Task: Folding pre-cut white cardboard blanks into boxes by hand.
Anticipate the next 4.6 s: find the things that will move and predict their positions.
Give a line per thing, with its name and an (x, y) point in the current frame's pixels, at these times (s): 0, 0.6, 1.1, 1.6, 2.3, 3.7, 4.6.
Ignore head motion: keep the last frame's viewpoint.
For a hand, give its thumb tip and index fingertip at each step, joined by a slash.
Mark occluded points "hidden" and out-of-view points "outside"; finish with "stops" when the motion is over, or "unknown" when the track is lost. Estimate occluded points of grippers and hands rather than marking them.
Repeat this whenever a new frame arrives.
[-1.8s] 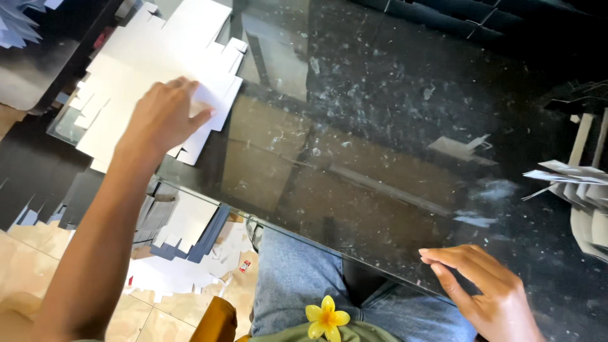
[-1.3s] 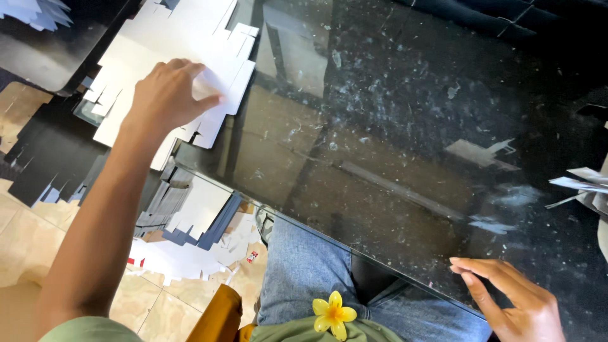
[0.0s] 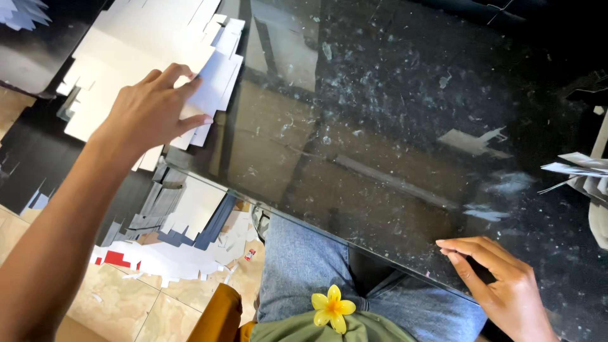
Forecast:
white die-cut cardboard box blank with black back: (143, 62) (108, 15) (368, 25) (520, 36) (552, 35) (580, 41) (579, 36)
left hand: (206, 122)/(195, 80) (63, 26)/(56, 37) outside (384, 84)/(371, 34) (413, 57)/(407, 47) (447, 70)/(447, 50) (446, 84)/(433, 91)
right hand: (453, 259)/(439, 246) (452, 259)/(439, 243) (509, 123)/(519, 55) (565, 154)/outside (597, 116)/outside outside (579, 118)/outside

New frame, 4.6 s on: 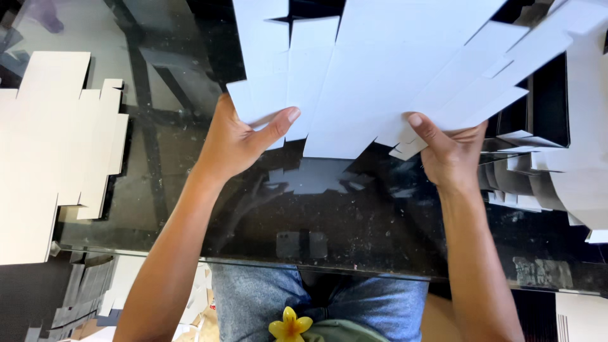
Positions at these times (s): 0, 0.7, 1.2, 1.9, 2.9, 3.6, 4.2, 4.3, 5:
white die-cut cardboard box blank with black back: (389, 52) (320, 171) (326, 177) (324, 169) (329, 165) (329, 178) stops
left hand: (293, 116)/(288, 123) (283, 167)/(284, 163) (256, 207)/(270, 166) (295, 233)/(310, 205) (311, 206)/(325, 149) (316, 263)/(329, 245) (303, 259)/(315, 248) (308, 254)/(314, 251) (316, 244)/(333, 170)
right hand: (411, 115)/(450, 75) (354, 267)/(332, 233) (368, 234)/(330, 225) (355, 237)/(350, 226) (336, 209)/(343, 147) (355, 259)/(353, 244) (381, 271)/(343, 251) (365, 266)/(350, 248) (341, 244)/(337, 173)

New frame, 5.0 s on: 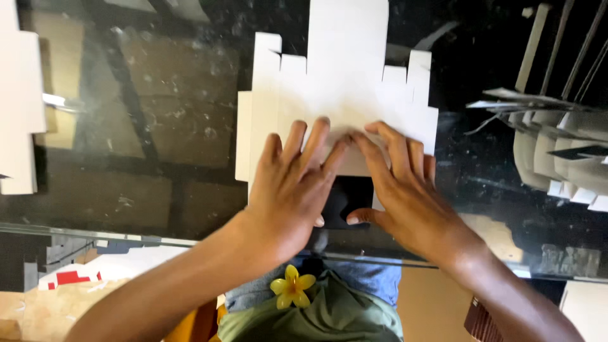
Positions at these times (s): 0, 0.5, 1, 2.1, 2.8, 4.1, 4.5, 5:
white die-cut cardboard box blank with black back: (337, 138) (340, 132) (338, 132) (329, 121) (353, 122) (353, 125) (354, 134) (352, 137)
left hand: (316, 220)/(346, 134) (324, 250)/(327, 244) (313, 255)/(325, 238) (324, 233)/(324, 219) (325, 233)/(341, 230) (334, 230)/(352, 216) (333, 235)/(335, 239) (330, 218)/(332, 217)
right hand: (347, 224)/(350, 137) (378, 241)/(361, 240) (377, 247)/(353, 239) (364, 238)/(372, 201) (374, 236)/(356, 227) (365, 227)/(358, 208) (366, 236)/(362, 227) (366, 227)/(361, 210)

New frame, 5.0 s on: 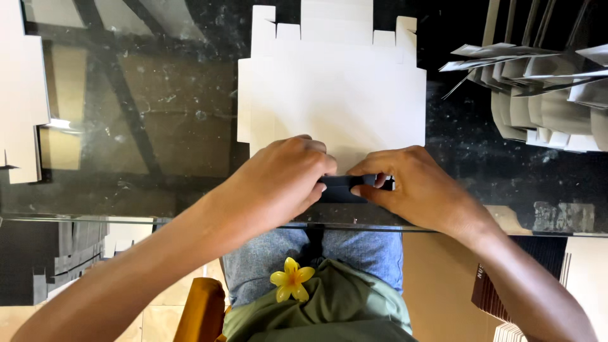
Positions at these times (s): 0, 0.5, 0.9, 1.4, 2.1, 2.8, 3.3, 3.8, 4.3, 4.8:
white die-cut cardboard box blank with black back: (332, 106) (333, 107) (332, 108) (335, 105) (333, 105) (332, 107) (393, 177) (468, 117) outside (328, 32)
left hand: (318, 185)/(320, 185) (309, 171)/(317, 176) (305, 172)/(318, 174) (321, 193)/(327, 179) (320, 214)/(321, 186) (243, 166)/(278, 142) (295, 133)/(285, 76) (310, 150)/(332, 128) (272, 124)/(263, 109) (320, 163)/(314, 144)
right hand: (352, 190)/(347, 177) (361, 191)/(339, 179) (358, 188)/(342, 178) (355, 196)/(348, 184) (360, 215)/(348, 194) (356, 207)/(375, 160) (578, 252)/(544, 224) outside (382, 173)/(388, 100) (347, 171)/(364, 132)

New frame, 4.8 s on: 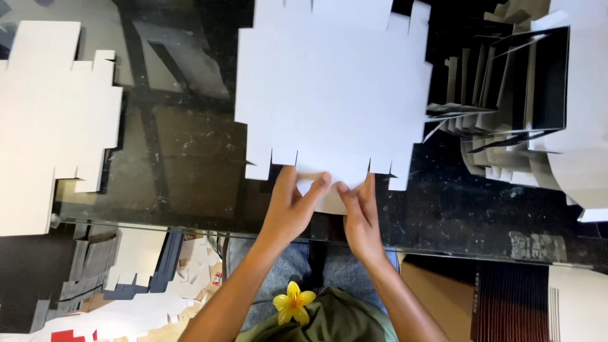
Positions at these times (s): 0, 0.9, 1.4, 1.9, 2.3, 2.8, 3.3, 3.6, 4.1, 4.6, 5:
white die-cut cardboard box blank with black back: (333, 87) (328, 164) (330, 159) (332, 163) (333, 155) (334, 160) (336, 156) (335, 159) (335, 155) (332, 157) (331, 161)
left hand: (325, 180)/(320, 168) (310, 222)/(323, 209) (306, 215)/(318, 206) (307, 222)/(321, 212) (319, 204)/(312, 154) (321, 217)/(337, 136) (365, 163)/(381, 158) (387, 169)/(396, 171) (328, 162)/(338, 183) (322, 181)/(333, 204) (320, 194)/(349, 204)
right hand: (346, 190)/(360, 161) (343, 244)/(341, 219) (367, 275)/(373, 228) (372, 238)/(351, 212) (350, 200)/(357, 201) (347, 202)/(344, 146) (379, 202)/(343, 159) (369, 184)/(346, 169) (350, 208)/(362, 179) (350, 215)/(360, 206) (354, 217)/(365, 208)

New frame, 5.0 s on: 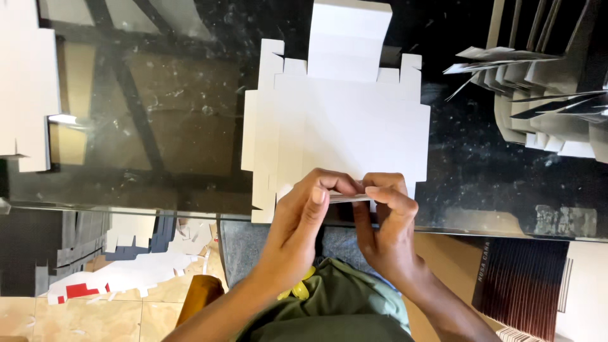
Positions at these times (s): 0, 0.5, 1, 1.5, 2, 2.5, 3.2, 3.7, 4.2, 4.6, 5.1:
white die-cut cardboard box blank with black back: (335, 136) (322, 146) (336, 108) (337, 107) (337, 105) (337, 104) (339, 114) (338, 109) stops
left hand: (322, 191)/(358, 195) (307, 203)/(332, 186) (311, 134)/(335, 130) (323, 189)/(333, 186) (310, 207)/(319, 193) (307, 203)/(320, 189) (316, 191)/(334, 109) (313, 184)/(334, 107) (329, 204)/(333, 203) (321, 223)/(325, 205) (316, 220)/(327, 203)
right hand: (362, 200)/(377, 195) (353, 196)/(363, 184) (356, 156)/(372, 134) (366, 196)/(356, 195) (379, 224)/(346, 197) (365, 205)/(343, 185) (348, 185)/(354, 118) (348, 179)/(353, 125) (354, 212)/(351, 198) (358, 224)/(344, 216) (364, 222)/(349, 208)

